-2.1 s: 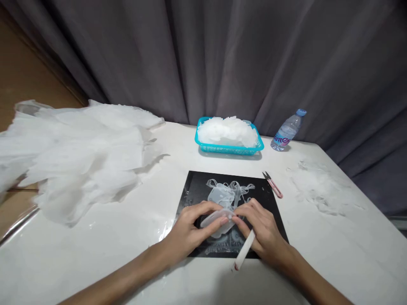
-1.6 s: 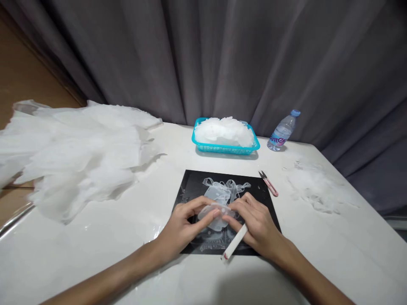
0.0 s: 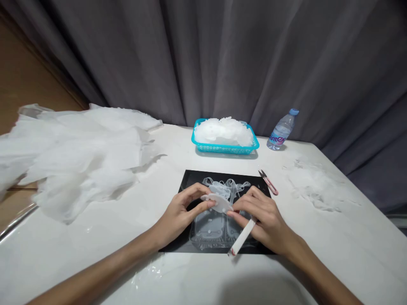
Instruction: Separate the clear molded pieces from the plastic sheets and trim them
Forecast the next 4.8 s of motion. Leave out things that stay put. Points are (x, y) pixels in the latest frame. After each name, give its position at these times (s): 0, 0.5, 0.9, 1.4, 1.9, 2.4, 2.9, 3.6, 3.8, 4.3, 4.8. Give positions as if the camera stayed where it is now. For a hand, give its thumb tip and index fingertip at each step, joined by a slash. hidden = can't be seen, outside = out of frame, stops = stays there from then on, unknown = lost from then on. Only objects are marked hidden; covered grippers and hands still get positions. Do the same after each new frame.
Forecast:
white craft knife: (242, 237) (240, 214) (235, 211) (252, 177) (285, 226) (279, 234) (275, 237) (277, 244) (275, 251) (292, 212) (309, 226)
clear molded plastic piece: (218, 202) (202, 154) hidden hidden hidden hidden hidden hidden hidden hidden hidden
clear molded plastic piece: (236, 230) (236, 230) (236, 230) (236, 230) (244, 208) (239, 209) (238, 207) (239, 211) (238, 210) (244, 189) (234, 207)
clear molded plastic piece: (209, 226) (209, 226) (209, 226) (209, 226) hidden hidden hidden hidden hidden (219, 208) hidden
left hand: (213, 201)/(212, 200) (203, 152)/(197, 154) (207, 109)/(204, 107) (226, 199)/(231, 183) (235, 213)/(237, 208) (236, 227)/(241, 219) (239, 226)/(243, 217) (239, 226)/(243, 213) (239, 227)/(244, 197) (236, 217)/(231, 183) (233, 204)/(221, 198)
right hand: (232, 213)/(231, 215) (237, 196)/(237, 194) (233, 196)/(236, 196) (250, 170)/(245, 175) (253, 221)/(256, 223) (250, 231)/(249, 233) (247, 230)/(245, 232) (248, 230)/(244, 230) (245, 229)/(237, 221) (261, 187)/(254, 186) (270, 202)/(252, 207)

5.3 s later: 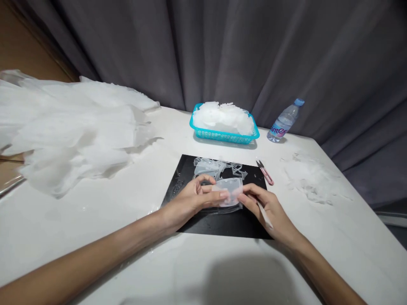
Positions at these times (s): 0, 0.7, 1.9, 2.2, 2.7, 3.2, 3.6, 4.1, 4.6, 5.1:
white craft knife: (264, 214) (251, 210) (256, 196) (254, 209) (253, 214) (256, 191) (250, 221) (243, 233) (241, 230) (241, 224)
clear molded plastic piece: (229, 191) (228, 210) (221, 205) (220, 206) (218, 210) (216, 200) (214, 196) (212, 190) (213, 190) (217, 187)
clear plastic sheet with cutouts: (218, 170) (218, 170) (224, 174) (220, 173) (220, 173) (225, 174) (222, 173) (223, 176) (224, 176) (228, 171)
left hand: (229, 195)/(214, 184) (237, 214)/(224, 197) (223, 196)/(216, 204) (225, 193)/(221, 195) (231, 210)/(228, 216) (228, 192)/(224, 196) (224, 184)/(219, 187) (204, 157)/(218, 177) (204, 157)/(221, 179) (219, 176)/(225, 174)
right hand: (238, 196)/(235, 200) (242, 199)/(236, 203) (243, 181)/(241, 185) (236, 195)/(231, 195) (235, 195)/(235, 202) (255, 180)/(253, 178) (233, 208)/(235, 205) (234, 212)/(235, 219) (232, 215)/(239, 218) (226, 206)/(228, 208)

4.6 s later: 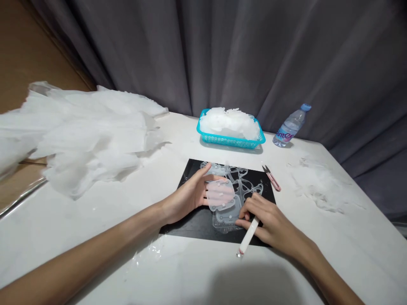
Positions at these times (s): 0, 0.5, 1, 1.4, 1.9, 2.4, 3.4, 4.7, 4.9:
white craft knife: (249, 236) (249, 230) (258, 222) (272, 207) (252, 218) (248, 212) (264, 231) (265, 234) (259, 239)
clear molded plastic piece: (220, 194) (224, 191) (228, 192) (228, 192) (216, 173) hidden hidden hidden hidden
clear molded plastic piece: (227, 213) (227, 213) (227, 213) (227, 213) (227, 213) (227, 213) (227, 213) (227, 213) (225, 198)
left hand: (212, 162)/(228, 183) (226, 180)/(233, 179) (222, 179)/(238, 181) (210, 165)/(237, 182) (218, 164)/(224, 163) (218, 87)/(218, 89) (212, 258)/(233, 217) (219, 253)/(230, 219) (217, 241)/(230, 220)
right hand: (239, 220)/(247, 223) (234, 211)/(235, 213) (240, 202)/(241, 209) (257, 187)/(251, 200) (249, 196)/(246, 202) (247, 192)/(245, 203) (237, 222)/(234, 224) (238, 221)/(233, 222) (234, 220)/(228, 217)

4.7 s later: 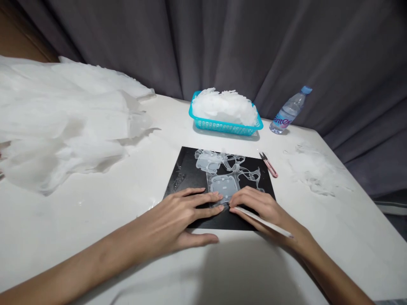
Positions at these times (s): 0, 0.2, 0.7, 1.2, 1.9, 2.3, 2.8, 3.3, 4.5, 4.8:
white craft knife: (264, 221) (258, 226) (246, 230) (288, 195) (249, 212) (246, 207) (251, 187) (235, 194) (333, 164) (305, 163)
clear molded plastic piece: (224, 188) (223, 187) (220, 185) (244, 167) (214, 202) (215, 209) (211, 201) (209, 194) stops
clear plastic sheet with cutouts: (225, 167) (224, 166) (226, 167) (223, 169) (219, 166) (219, 166) (226, 168) (221, 165) (318, 181) (318, 181)
left hand: (216, 242)/(227, 208) (215, 231)/(227, 209) (221, 197)/(216, 211) (213, 183)/(197, 209) (221, 193)/(223, 199) (222, 198)/(220, 209) (214, 195)/(211, 207) (197, 165)/(215, 184) (183, 157)/(215, 177) (185, 157)/(217, 178)
right hand: (235, 210)/(231, 211) (231, 208)/(225, 206) (225, 201)/(219, 196) (257, 171)/(249, 171) (234, 187)/(225, 194) (223, 193)/(222, 198) (253, 170)/(253, 176) (234, 179)/(230, 169) (324, 157)/(336, 162) (293, 153)/(294, 149)

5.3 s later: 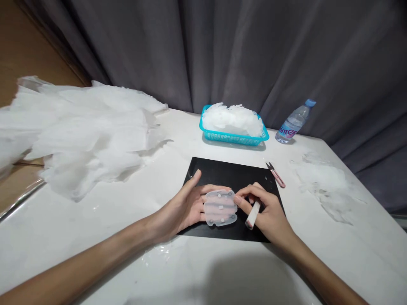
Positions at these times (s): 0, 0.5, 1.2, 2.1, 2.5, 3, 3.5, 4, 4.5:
white craft knife: (253, 214) (264, 212) (260, 210) (253, 201) (238, 199) (238, 202) (237, 207) (237, 209) (238, 210)
clear molded plastic piece: (220, 208) (221, 208) (220, 197) (214, 190) (199, 108) hidden hidden hidden hidden
large translucent molded plastic sheet: hidden hidden hidden hidden hidden hidden (107, 126) (90, 121) outside
left hand: (207, 175)/(231, 193) (227, 201)/(230, 204) (218, 189)/(226, 186) (211, 184)/(217, 180) (211, 106)/(205, 106) (160, 113)/(156, 110) (105, 104)/(112, 106) (75, 69)/(84, 85) unknown
right hand: (236, 198)/(235, 204) (235, 197)/(237, 208) (235, 196)/(241, 191) (244, 185)/(242, 182) (242, 182)/(238, 187) (240, 186)/(238, 192) (236, 190)/(235, 194) stops

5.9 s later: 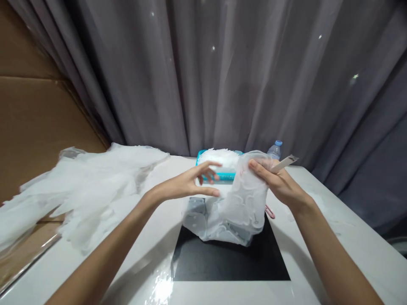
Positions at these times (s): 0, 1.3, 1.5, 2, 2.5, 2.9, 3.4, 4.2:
white craft knife: (283, 164) (279, 189) (253, 202) (244, 200) (259, 185) (250, 189) (250, 187) (240, 219)
large translucent molded plastic sheet: (232, 208) (206, 225) (216, 244) (214, 245) (216, 240) (217, 249) (215, 246) (204, 250)
left hand: (219, 197)/(225, 167) (183, 182)/(175, 168) (222, 188)/(221, 173) (236, 196)/(233, 201) (229, 201)/(225, 199) (238, 223)/(214, 220) (235, 225)/(234, 221) (225, 226)/(225, 228)
right hand: (250, 161)/(251, 179) (251, 182)/(249, 192) (237, 192)/(235, 199) (235, 188)/(236, 193) (250, 183)/(254, 191) (250, 187)/(253, 194) (246, 182)/(251, 188) (231, 226)/(225, 219)

